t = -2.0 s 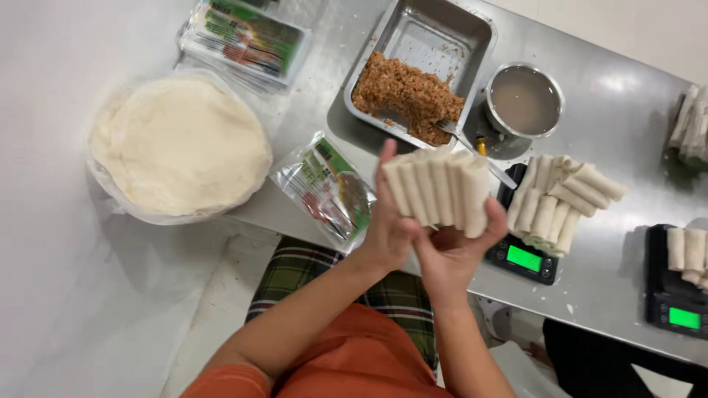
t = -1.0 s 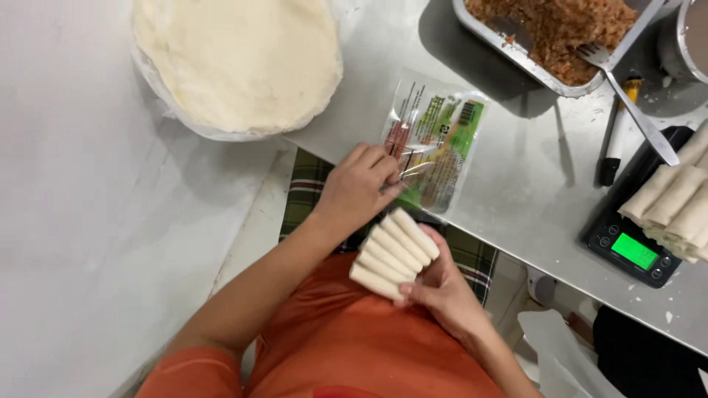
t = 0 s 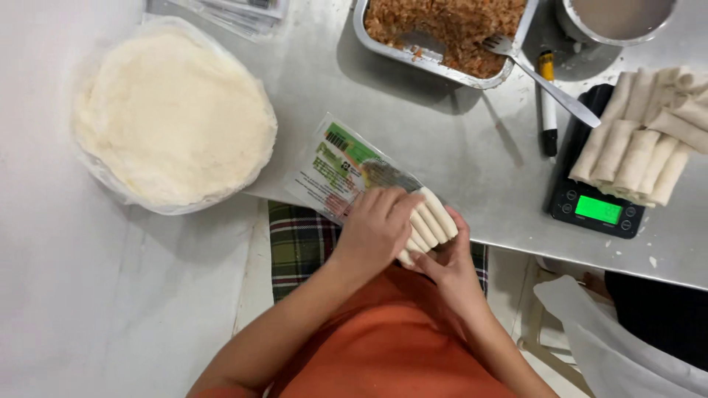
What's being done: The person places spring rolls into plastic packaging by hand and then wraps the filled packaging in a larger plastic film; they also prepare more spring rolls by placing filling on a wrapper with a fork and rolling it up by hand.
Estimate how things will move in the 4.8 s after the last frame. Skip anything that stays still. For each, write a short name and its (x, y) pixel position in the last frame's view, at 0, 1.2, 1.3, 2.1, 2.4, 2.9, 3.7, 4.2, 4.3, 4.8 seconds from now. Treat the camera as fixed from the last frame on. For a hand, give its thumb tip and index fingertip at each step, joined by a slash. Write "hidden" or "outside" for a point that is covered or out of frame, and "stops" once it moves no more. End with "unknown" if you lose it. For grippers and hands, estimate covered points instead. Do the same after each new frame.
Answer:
printed clear plastic bag: (354, 175) (420, 177) (418, 178) (426, 191) (390, 182) (413, 188) (409, 191) (408, 169) stops
bunch of white spring rolls: (427, 224) (458, 207) (434, 200) (429, 200) (396, 191) (409, 167) (410, 156) (393, 156) stops
bunch of white spring rolls: (680, 113) (680, 113) (680, 113) (680, 113) (680, 113) (680, 113) (680, 113) (691, 123) outside (632, 214)
left hand: (405, 216)/(416, 205) (477, 227)/(482, 222) (488, 236)/(489, 237) (459, 269)/(468, 259) (458, 238)/(458, 233) (445, 265)/(469, 256) (415, 186)/(426, 141) (651, 122)/(699, 99) (690, 130)/outside (693, 206)/outside
right hand: (416, 255)/(448, 208) (446, 248)/(487, 211) (442, 243)/(469, 217) (439, 274)/(452, 240) (418, 292)/(423, 266) (373, 294)/(367, 277) (511, 288)/(487, 258) outside outside (696, 215)/(684, 183)

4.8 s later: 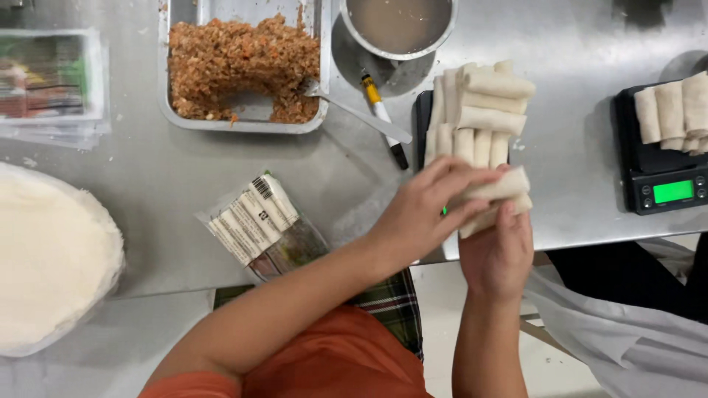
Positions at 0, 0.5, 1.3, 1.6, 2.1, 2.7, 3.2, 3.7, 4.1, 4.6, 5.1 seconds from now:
bunch of white spring rolls: (494, 199) (507, 237) (484, 226) (479, 225) (509, 225) (500, 224) (509, 215) (517, 207) (562, 195) (431, 232) (269, 240)
left hand: (489, 202)/(498, 166) (472, 237)/(494, 202) (462, 196)/(483, 173) (461, 201)/(484, 186) (504, 111)/(525, 76) (500, 136)/(512, 128) (489, 165)/(512, 137) (486, 209)/(502, 161) (485, 81)/(494, 87) (351, 236)/(389, 185) (200, 357)/(168, 228)
right hand: (513, 200)/(502, 169) (499, 228)/(493, 183) (494, 208)/(489, 174) (483, 210)/(477, 177) (521, 206)/(517, 207) (503, 210)/(502, 184) (522, 198)/(521, 169) (513, 200)/(525, 177) (574, 182)/(556, 160) (418, 245)/(436, 172) outside/(279, 219)

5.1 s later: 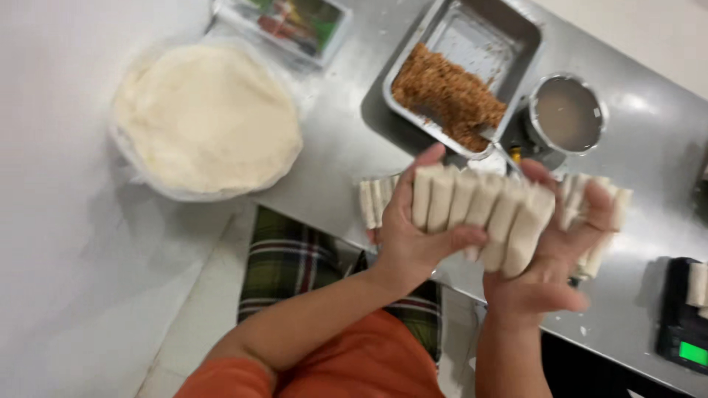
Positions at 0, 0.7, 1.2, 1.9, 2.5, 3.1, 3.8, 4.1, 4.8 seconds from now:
printed clear plastic bag: (378, 216) (394, 221) (396, 239) (400, 219) (387, 195) (390, 191) (356, 193) (348, 182) hidden
bunch of white spring rolls: (378, 200) (378, 200) (378, 200) (396, 189) (394, 168) (393, 169) (368, 169) (364, 166) hidden
bunch of white spring rolls: (481, 212) (433, 339) (426, 293) (407, 238) (385, 214) (383, 215) (342, 211) (333, 197) hidden
left hand: (490, 251)/(465, 165) (395, 307)/(415, 262) (414, 307)/(428, 301) (398, 195)/(412, 175) (402, 165)/(412, 148) (358, 243)/(375, 219) (306, 239)/(304, 238) (319, 200)/(328, 220) outside
right hand: (585, 313)/(560, 197) (443, 355)/(459, 302) (421, 314)/(461, 287) (421, 269)/(446, 245) (404, 238)/(415, 209) (385, 241)/(394, 204) (377, 258)/(393, 228) (429, 255)/(422, 251) (429, 249)/(424, 243)

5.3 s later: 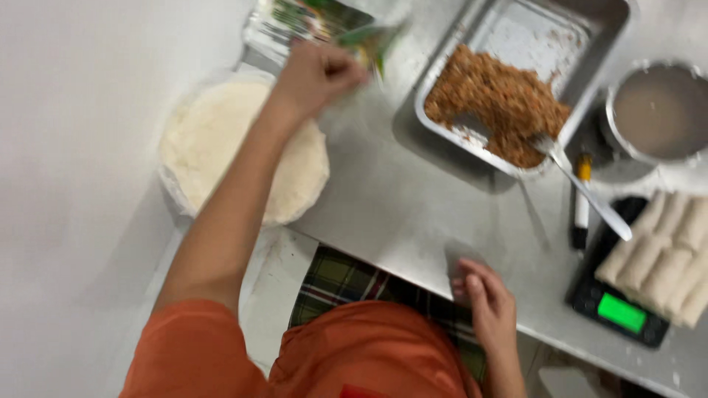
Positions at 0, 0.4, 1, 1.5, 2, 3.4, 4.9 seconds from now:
printed clear plastic bag: (371, 46) (422, 225) (447, 247) (416, 212) stops
bunch of white spring rolls: hidden (660, 274) (660, 274) (660, 274) (691, 298) (607, 353) (637, 364)
left hand: (368, 77)/(361, 88) (459, 288)/(459, 259) (464, 312)/(472, 309) (398, 197)/(398, 166) (670, 289)/(670, 294) (651, 259)/(671, 270) (684, 279)/(686, 285)
right hand: (468, 275)/(461, 265) (437, 280)/(444, 282) (461, 296)/(461, 263) (515, 329)/(505, 298) (695, 306)/outside (623, 336)/(618, 322) (663, 359)/(655, 336)

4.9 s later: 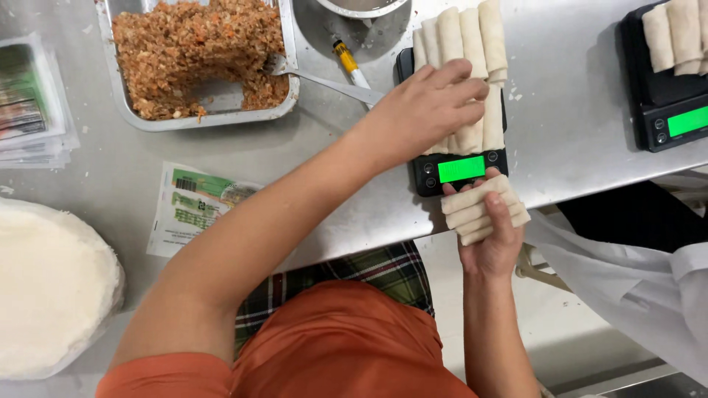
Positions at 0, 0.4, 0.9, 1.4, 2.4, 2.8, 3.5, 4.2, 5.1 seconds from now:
printed clear plastic bag: (208, 210) (208, 210) (208, 210) (208, 210) (208, 210) (198, 230) (194, 238) (270, 220) (257, 228)
bunch of white spring rolls: (485, 209) (463, 197) (473, 217) (444, 237) (362, 222) (292, 282) (298, 247) (311, 216) (252, 217)
left hand: (464, 111)/(464, 118) (437, 173)/(458, 148) (413, 119)/(424, 128) (423, 218)/(438, 176) (312, 277)/(254, 223) (244, 274)/(252, 270) (265, 249)/(263, 234) (349, 259)/(348, 255) (332, 289)/(346, 271)
right hand: (494, 194)/(489, 172) (476, 183)/(462, 193) (476, 207)/(481, 181) (442, 223)/(445, 210) (354, 237)/(439, 210) (313, 314)/(301, 249) (308, 269)/(326, 219) (331, 258)/(346, 214) (320, 277)/(326, 227)

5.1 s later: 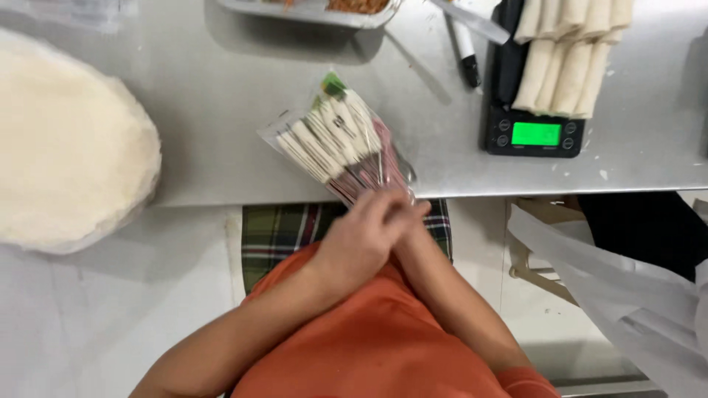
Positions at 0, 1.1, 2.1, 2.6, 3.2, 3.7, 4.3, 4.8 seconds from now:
printed clear plastic bag: (341, 144) (325, 159) (371, 137) stops
bunch of white spring rolls: (330, 135) (302, 142) (342, 123) stops
bunch of white spring rolls: (561, 77) (561, 77) (590, 117) (594, 148) (547, 178) (542, 185) (566, 168) (564, 172)
left hand: (405, 223)/(423, 207) (363, 243)/(382, 227) (567, 105)/(579, 77) (560, 162)/(599, 115) (587, 102)/(596, 97) (555, 86)/(582, 88) (564, 137)/(581, 128) (574, 125)/(590, 104)
right hand: (382, 213)/(396, 165) (354, 229)/(337, 213) (614, 128)/(617, 105) (588, 150)/(590, 109) (557, 155)/(546, 132) (541, 171)/(536, 150) (564, 149)/(552, 145) (583, 157)/(569, 137)

